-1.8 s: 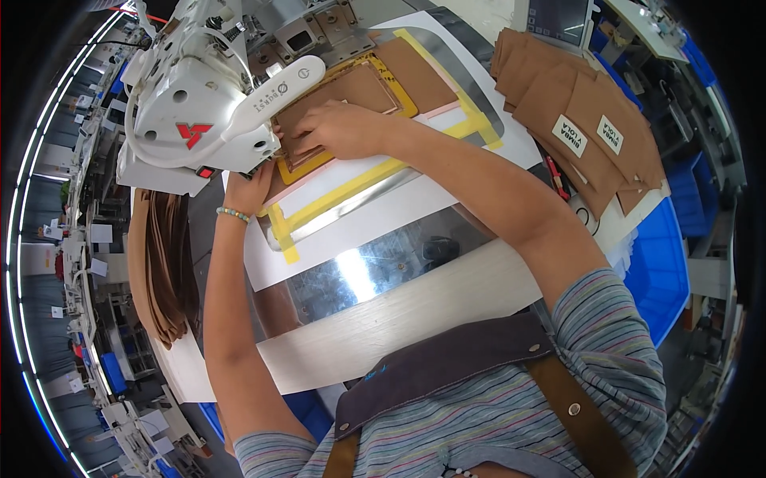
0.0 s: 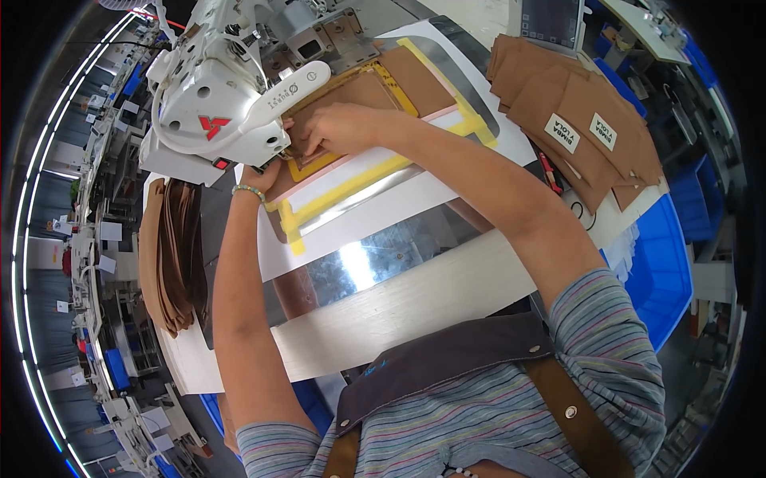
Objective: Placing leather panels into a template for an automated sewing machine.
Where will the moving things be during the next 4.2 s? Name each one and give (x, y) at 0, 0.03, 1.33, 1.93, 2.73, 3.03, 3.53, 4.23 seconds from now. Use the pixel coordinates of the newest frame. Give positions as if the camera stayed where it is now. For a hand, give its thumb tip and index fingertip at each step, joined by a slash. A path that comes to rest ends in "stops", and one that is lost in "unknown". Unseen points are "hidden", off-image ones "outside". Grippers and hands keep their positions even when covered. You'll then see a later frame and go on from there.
brown pocket piece with white label: (341, 104) (343, 103) (363, 155) (362, 156) (341, 160) (327, 162) (303, 179) (277, 198)
large brown panel: (369, 103) (369, 103) (368, 152) (365, 154) (343, 161) (325, 167) (302, 183) (284, 199)
left hand: (272, 156)/(285, 136) (275, 155)/(288, 135) (298, 199)/(301, 180) (323, 195)/(325, 167) (339, 191)/(339, 163) (336, 190)/(337, 163) (328, 192)/(326, 168) (306, 193)/(304, 171)
right hand: (323, 146)/(307, 155) (325, 145)/(310, 152) (411, 132)/(400, 126) (416, 135)/(395, 122) (395, 147)/(387, 136) (372, 151)/(369, 142) (344, 164)/(343, 155) (349, 174)/(342, 161)

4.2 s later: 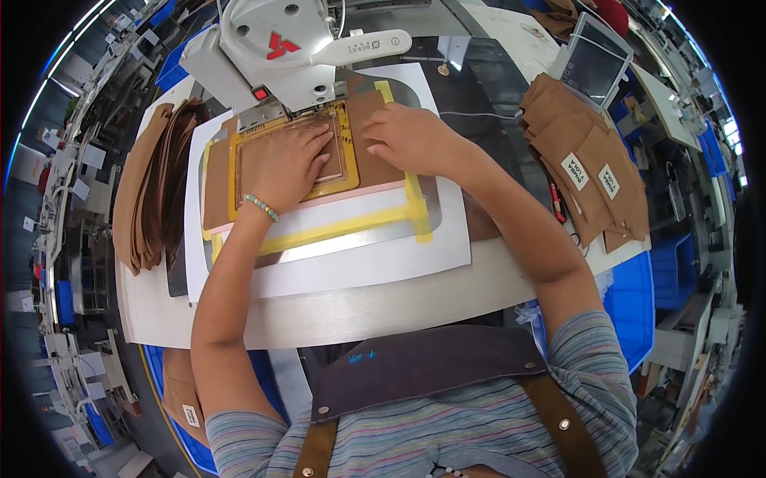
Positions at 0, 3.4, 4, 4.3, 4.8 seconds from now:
brown pocket piece with white label: (291, 153) (300, 116) (300, 116) (378, 91) (270, 121)
large brown panel: (299, 155) (305, 119) (377, 99) (381, 99) (275, 125)
left hand: (322, 156)/(327, 134) (260, 146)/(262, 131) (288, 120)/(277, 109) (299, 112)/(288, 103) (188, 140)/(187, 136)

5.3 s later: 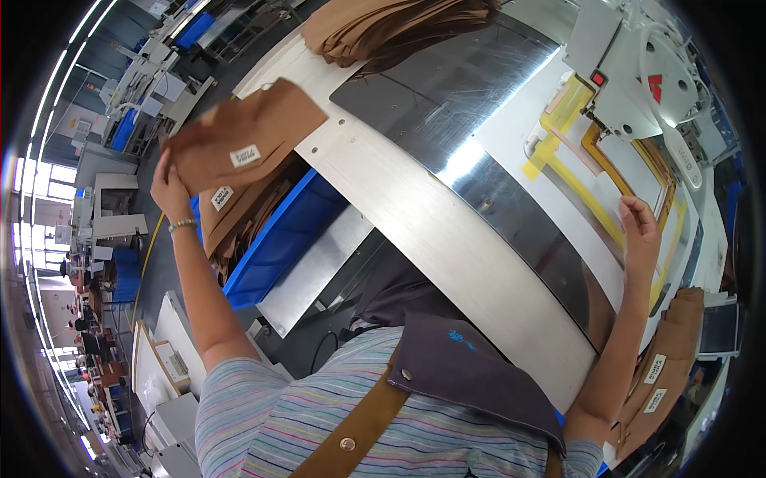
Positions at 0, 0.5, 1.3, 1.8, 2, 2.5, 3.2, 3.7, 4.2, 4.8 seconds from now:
brown pocket piece with white label: (243, 147) (221, 189) stops
large brown panel: (245, 137) (232, 177) stops
left hand: (171, 167)/(167, 151) (193, 197)/(179, 191) (288, 86)/(282, 69) (561, 175)/(569, 140) (566, 177)/(573, 139) (567, 170)/(571, 137) (569, 170)/(573, 139) (574, 180)/(576, 145) (575, 178)/(577, 144) (496, 33)/(494, 12)
right hand: (624, 205)/(622, 199) (621, 206)/(620, 197) (649, 160)/(650, 154) (603, 159)/(602, 157) (602, 158)/(601, 157) (646, 208)/(646, 207) (650, 194)/(649, 195) (607, 146)/(597, 143) (651, 210)/(647, 213) (657, 203)/(651, 192)

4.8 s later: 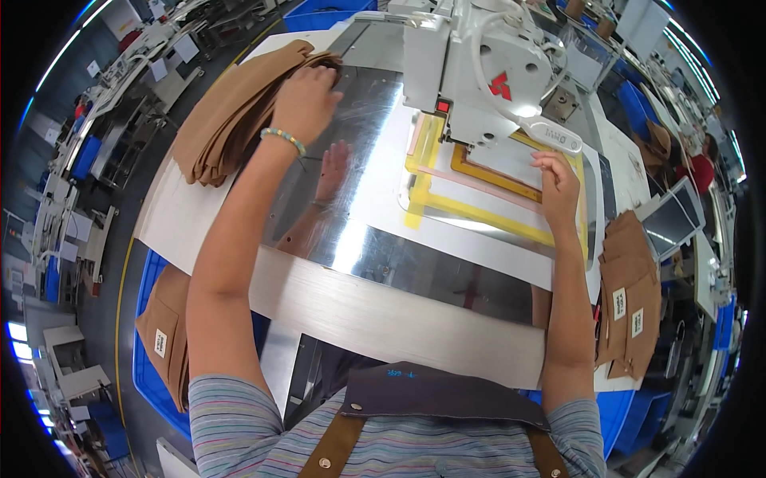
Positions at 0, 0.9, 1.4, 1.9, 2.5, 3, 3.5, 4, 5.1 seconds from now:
large brown panel: hidden (221, 106) (227, 121) (341, 150) (398, 144) (511, 160) (519, 167) (515, 165) (499, 159)
left hand: (334, 97)/(326, 76) (249, 88)/(241, 85) (267, 85)/(265, 82) (330, 203)/(344, 188) (292, 178)/(309, 163) (414, 170)/(432, 164) (411, 185)/(420, 158) (413, 184)/(421, 159) (412, 184)/(412, 156)
right hand: (545, 171)/(534, 166) (532, 171)/(523, 168) (531, 174)/(523, 171) (422, 204)/(415, 189) (479, 201)/(478, 196) (576, 227)/(575, 225) (553, 236)/(569, 214) stops

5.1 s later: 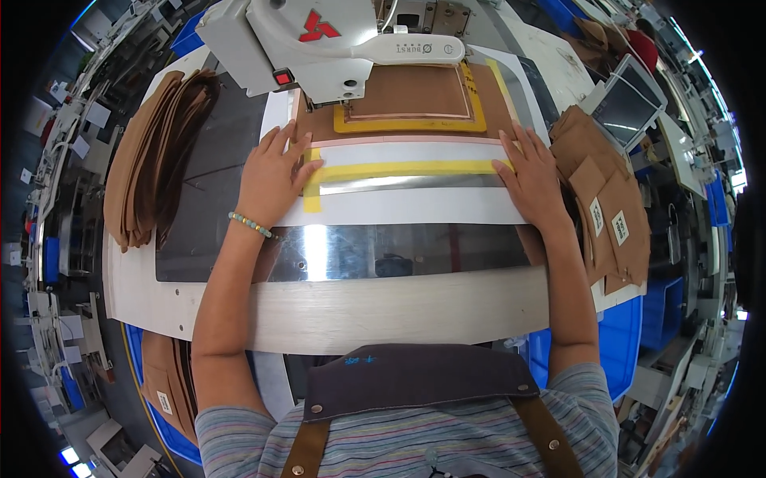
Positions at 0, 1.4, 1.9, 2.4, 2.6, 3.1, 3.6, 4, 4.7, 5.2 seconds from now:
large brown panel: (401, 102) (432, 104) (432, 104) (432, 104) (432, 104) (432, 104) (432, 104) (432, 104) (432, 104) (422, 130)
brown pocket piece with white label: (621, 223) (641, 187) (412, 96) (402, 98) (412, 96) (411, 96) (408, 95) (410, 88) (405, 96) (410, 120)
left hand: (316, 164)/(307, 136) (279, 146)/(278, 123) (316, 122)/(316, 109) (337, 114)/(351, 99) (327, 108)/(341, 91) (317, 99)/(327, 87) (339, 95)/(350, 82) (334, 93)/(350, 81) (316, 105)/(338, 86) (308, 111)/(309, 101)
right hand: (498, 163)/(507, 134) (632, 195)/(638, 196) (421, 93)/(413, 89) (396, 101)/(389, 95) (380, 110)/(361, 103) (380, 118)/(352, 115) (381, 119)/(355, 119) (382, 116)/(357, 116) (369, 120)/(350, 120) (383, 118)/(359, 112)

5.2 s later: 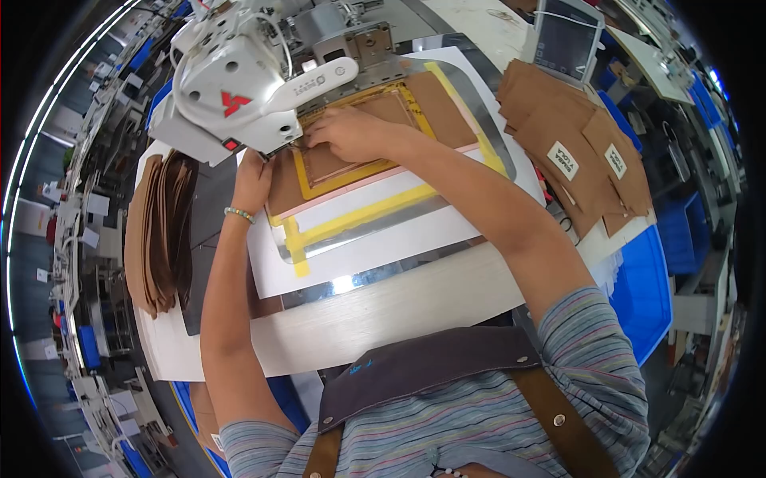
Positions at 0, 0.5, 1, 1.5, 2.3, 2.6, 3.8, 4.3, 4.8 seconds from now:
large brown panel: (365, 143) (363, 165) (360, 162) (360, 163) (334, 174) (317, 182) (270, 204) (266, 208) (266, 201)
brown pocket piece with white label: (357, 136) (359, 158) (361, 161) (363, 161) (335, 170) (320, 175) (273, 197) (267, 201) (267, 195)
left hand: (269, 160)/(268, 151) (256, 200)/(264, 182) (304, 200)/(312, 175) (329, 198)/(333, 169) (344, 193)/(346, 165) (341, 193)/(342, 165) (289, 207)/(289, 182) (306, 235)/(309, 203) (308, 230)/(309, 198)
right hand: (332, 144)/(310, 146) (335, 162)/(315, 167) (422, 145)/(401, 128) (421, 144)/(398, 125) (389, 144)/(374, 137) (373, 150)/(358, 142) (366, 174)/(356, 166) (346, 216)/(323, 211) (341, 214)/(322, 208)

